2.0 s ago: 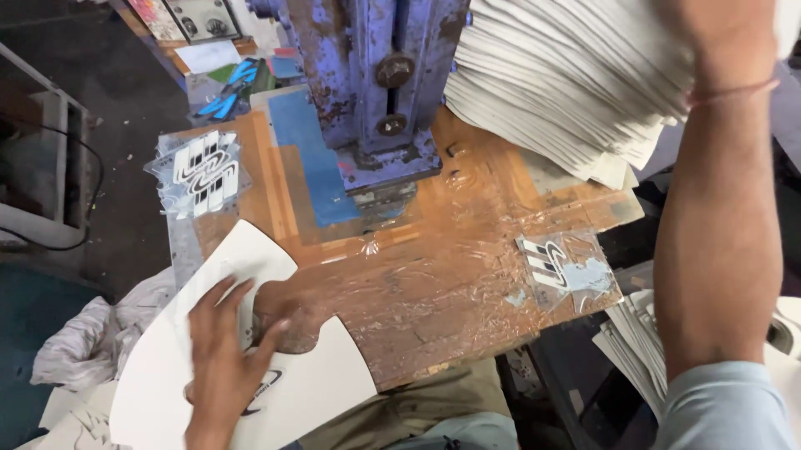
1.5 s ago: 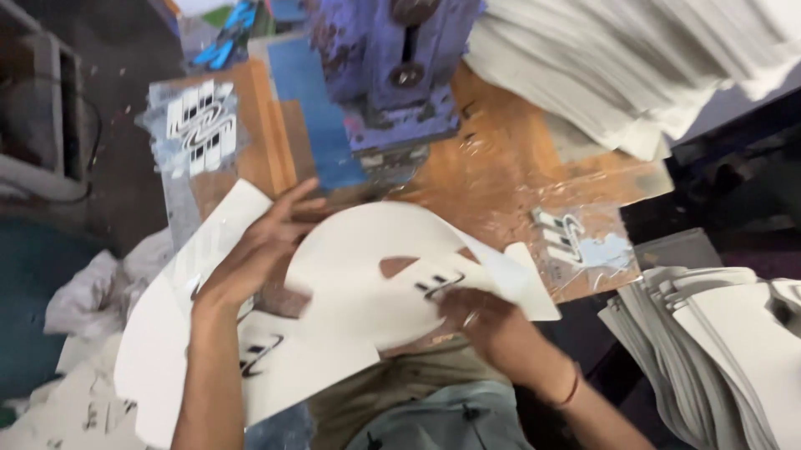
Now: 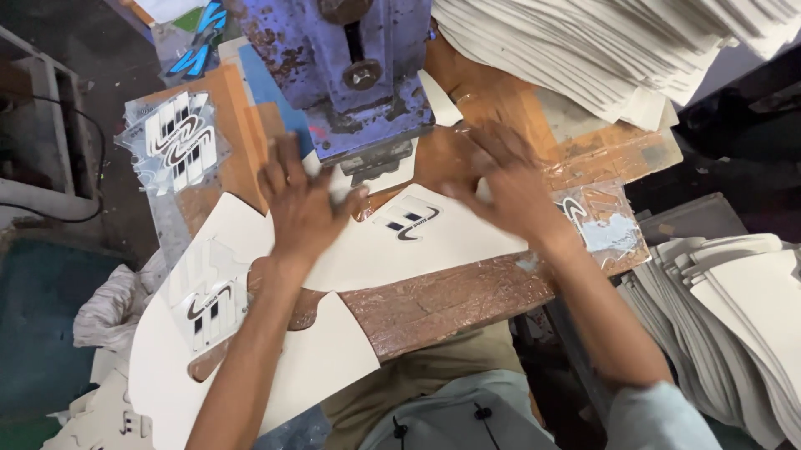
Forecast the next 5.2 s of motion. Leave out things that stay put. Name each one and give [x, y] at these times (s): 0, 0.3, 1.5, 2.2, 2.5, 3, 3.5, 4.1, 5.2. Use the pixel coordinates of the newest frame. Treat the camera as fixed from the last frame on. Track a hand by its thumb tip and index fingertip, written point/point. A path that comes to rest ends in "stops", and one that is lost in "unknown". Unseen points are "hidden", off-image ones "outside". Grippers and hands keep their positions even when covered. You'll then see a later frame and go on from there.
white shoe upper with logo: [188, 337] [188, 337] [188, 337] [188, 337] [188, 337] [188, 337] [192, 365] [268, 344] outside
white shoe upper with logo: [350, 231] [342, 240] [328, 245] [327, 241] [328, 236] [336, 236] [339, 230] [258, 253] [258, 253]
clear logo transfer film: [213, 304] [213, 304] [213, 304] [213, 304] [213, 304] [213, 304] [193, 312] [296, 267] hidden
clear logo transfer film: [578, 219] [585, 263] [382, 164] [372, 178] [370, 174] [373, 174] [359, 177] stops
left hand: [366, 201]/[324, 176] [373, 239]/[352, 194] [372, 234]/[342, 193] [372, 230]/[336, 184] [372, 228]/[337, 183] [371, 228]/[338, 182] [190, 279]/[153, 266] [288, 221]/[262, 191] outside
right hand: [451, 192]/[465, 139] [603, 306]/[590, 273] [410, 151]/[408, 145] [411, 154]/[410, 140] [413, 152]/[411, 137] [412, 155]/[411, 140] [469, 225]/[467, 210] [304, 226]/[308, 220] [387, 398]/[367, 372]

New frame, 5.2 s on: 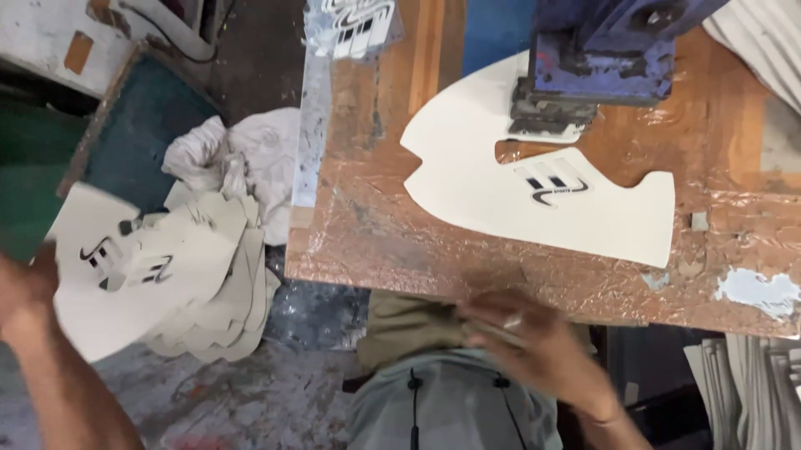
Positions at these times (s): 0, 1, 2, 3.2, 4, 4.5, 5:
white shoe upper with logo: [125, 275] [209, 157] stops
white shoe upper with logo: [488, 169] [488, 169] [346, 232] [326, 220] stops
clear logo transfer film: [548, 129] [548, 129] [371, 169] [352, 175] stops
clear logo transfer film: hidden [551, 214] outside outside outside [565, 161] [577, 117]
left hand: [71, 242]/[30, 231] [498, 243]/[519, 212] [340, 150]/[306, 128] [511, 127]/[502, 38] [513, 180]/[513, 130] [509, 181]/[511, 124] [518, 178]/[509, 117]
right hand: [470, 344]/[461, 313] [589, 234]/[580, 216] unknown

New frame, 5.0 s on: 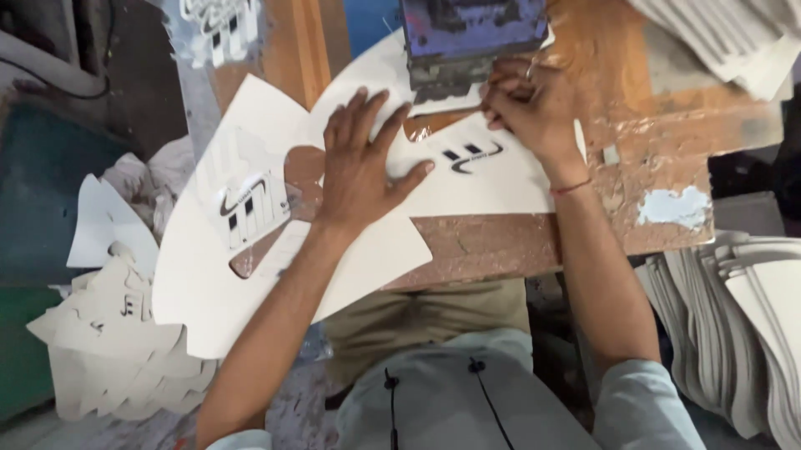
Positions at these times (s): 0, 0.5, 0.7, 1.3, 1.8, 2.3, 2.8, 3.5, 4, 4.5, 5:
white shoe upper with logo: [225, 256] [225, 256] [225, 256] [225, 256] [317, 261] [333, 274] [297, 288] [96, 321] stops
white shoe upper with logo: [400, 156] [399, 159] [396, 160] [401, 149] [401, 152] [401, 152] [401, 152] [401, 152] [401, 152] [378, 162] [255, 271]
clear logo transfer film: [250, 209] [250, 209] [250, 209] [250, 209] [322, 241] [339, 204] hidden hidden hidden hidden hidden
clear logo transfer film: [448, 100] [445, 100] [447, 98] [438, 100] [438, 100] [438, 100] [438, 100] [438, 100] [438, 100] [438, 100] [253, 209]
clear logo transfer film: hidden hidden hidden hidden hidden hidden hidden [199, 13] [329, 78] [656, 178] [656, 178]
left hand: [430, 168]/[403, 109] [430, 169]/[403, 109] [429, 169]/[401, 110] [392, 158]/[369, 114] [294, 191]/[266, 177] [309, 139]/[339, 136] [299, 239]/[223, 172] [234, 67]/[209, 22] [332, 155]/[340, 130] [382, 82]/[353, 66] [225, 211]/[187, 207]
right hand: [488, 98]/[489, 77] [486, 86]/[487, 74] [484, 88]/[485, 78] [499, 106]/[501, 87] [450, 226]/[447, 185] [387, 240]/[389, 234] [505, 343]/[492, 336] [511, 202]/[514, 194] [539, 200]/[514, 177] [714, 146]/[741, 138] outside

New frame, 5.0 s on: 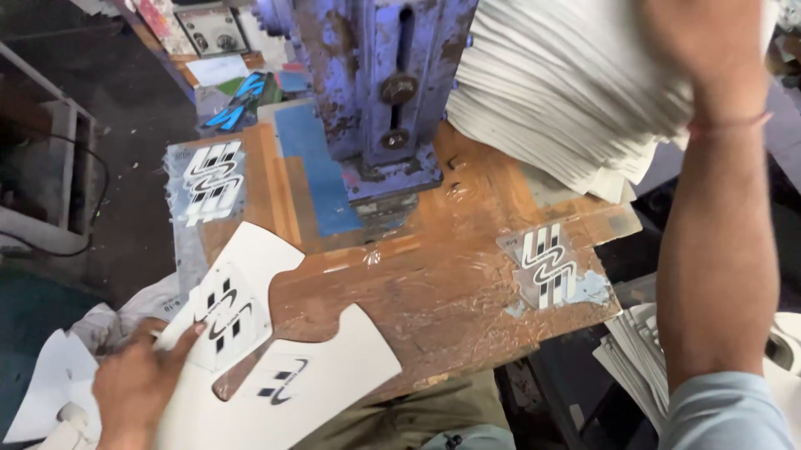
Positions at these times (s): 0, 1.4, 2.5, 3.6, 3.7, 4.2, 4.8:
white shoe upper with logo: [225, 387] [196, 378] stops
white shoe upper with logo: hidden [364, 249] [356, 253] [319, 268] [321, 261] [332, 256] [335, 259]
clear logo transfer film: [229, 319] [215, 303] stops
clear logo transfer film: [548, 265] [548, 265] [532, 245] [378, 219] stops
left hand: [201, 328]/[164, 329] [362, 233]/[332, 180] [372, 248]/[357, 215] [372, 268]/[346, 226] [374, 267]/[349, 226] [372, 265]/[349, 223] [328, 256]/[304, 220]
right hand: outside/[666, 6] [429, 203]/[454, 195] [511, 239]/[543, 205] [413, 209]/[415, 197] [417, 209]/[415, 198] [414, 203]/[414, 194] [432, 218]/[429, 205]

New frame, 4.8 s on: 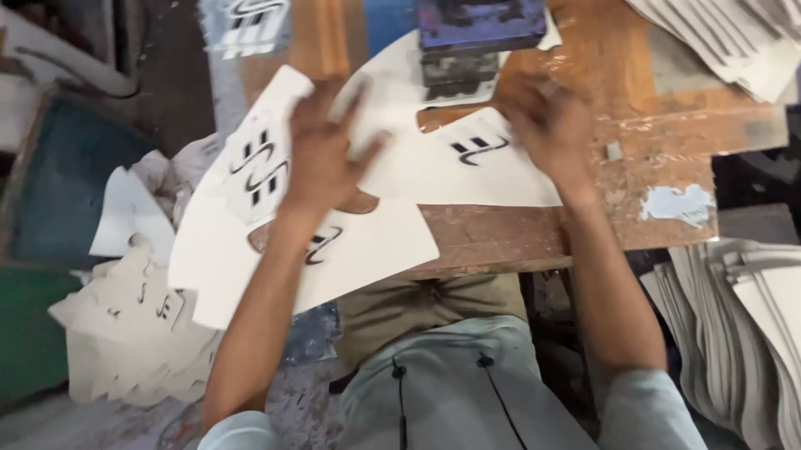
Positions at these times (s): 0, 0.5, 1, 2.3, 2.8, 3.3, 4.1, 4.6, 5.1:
white shoe upper with logo: [240, 244] [339, 271] [352, 260] [135, 255] [129, 285] stops
white shoe upper with logo: [413, 148] [413, 148] [413, 148] [413, 148] [394, 174] [267, 287] [247, 258] stops
white shoe upper with logo: hidden hidden hidden hidden hidden hidden [422, 221] [408, 153] [402, 169]
clear logo transfer film: [259, 172] [330, 230] [359, 189] [656, 171] [650, 169] [650, 169] [650, 169] [650, 169] [634, 180]
clear logo transfer film: [458, 94] [458, 94] [458, 94] [458, 94] [408, 104] [264, 208] [262, 185] stops
left hand: [384, 141]/[361, 93] [296, 217]/[269, 196] [357, 136]/[342, 137] [177, 205]/[111, 173] [380, 96]/[358, 75] [267, 222]/[204, 181] [443, 205]/[409, 117] [431, 111]/[403, 45] [429, 123]/[399, 66]
right hand: [513, 112]/[513, 95] [459, 231]/[468, 211] [389, 149]/[367, 119] [610, 167]/[625, 158] outside unknown

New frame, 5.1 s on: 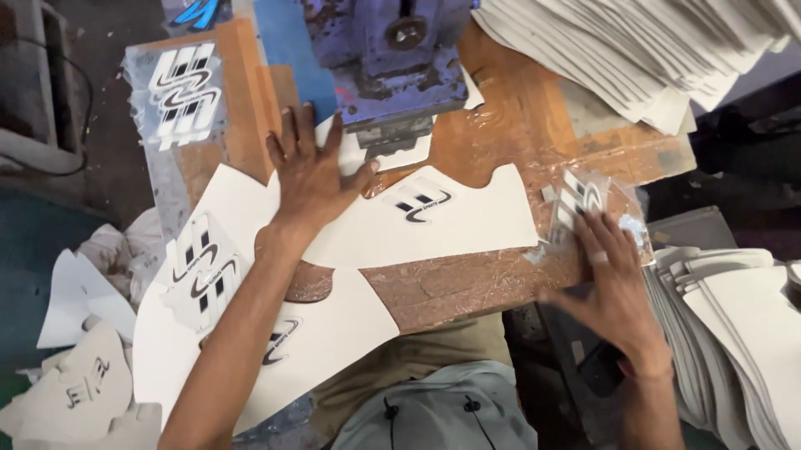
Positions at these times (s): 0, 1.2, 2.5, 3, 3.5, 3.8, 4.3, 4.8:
white shoe upper with logo: [200, 344] [200, 344] [200, 344] [200, 344] [200, 344] [231, 335] [296, 349] [305, 325]
white shoe upper with logo: [357, 215] [321, 211] [319, 208] [329, 209] [345, 211] [329, 224] stops
clear logo transfer film: [576, 206] [349, 192] [392, 141] [393, 145] stops
clear logo transfer film: [204, 273] [204, 273] [204, 273] [204, 273] [204, 273] [235, 281] [288, 295] [319, 239]
left hand: [376, 168]/[338, 116] [381, 204]/[368, 163] [386, 203]/[354, 151] [386, 204]/[355, 152] [388, 204]/[357, 150] [285, 200]/[250, 160] [254, 262]/[224, 253] [307, 261]/[307, 259]
right hand: [543, 282]/[579, 218] [393, 173]/[386, 163] [439, 135]/[434, 119] [436, 132]/[432, 114] [438, 132]/[434, 114] [467, 164]/[461, 141] [384, 266]/[385, 252] [342, 210]/[318, 178]

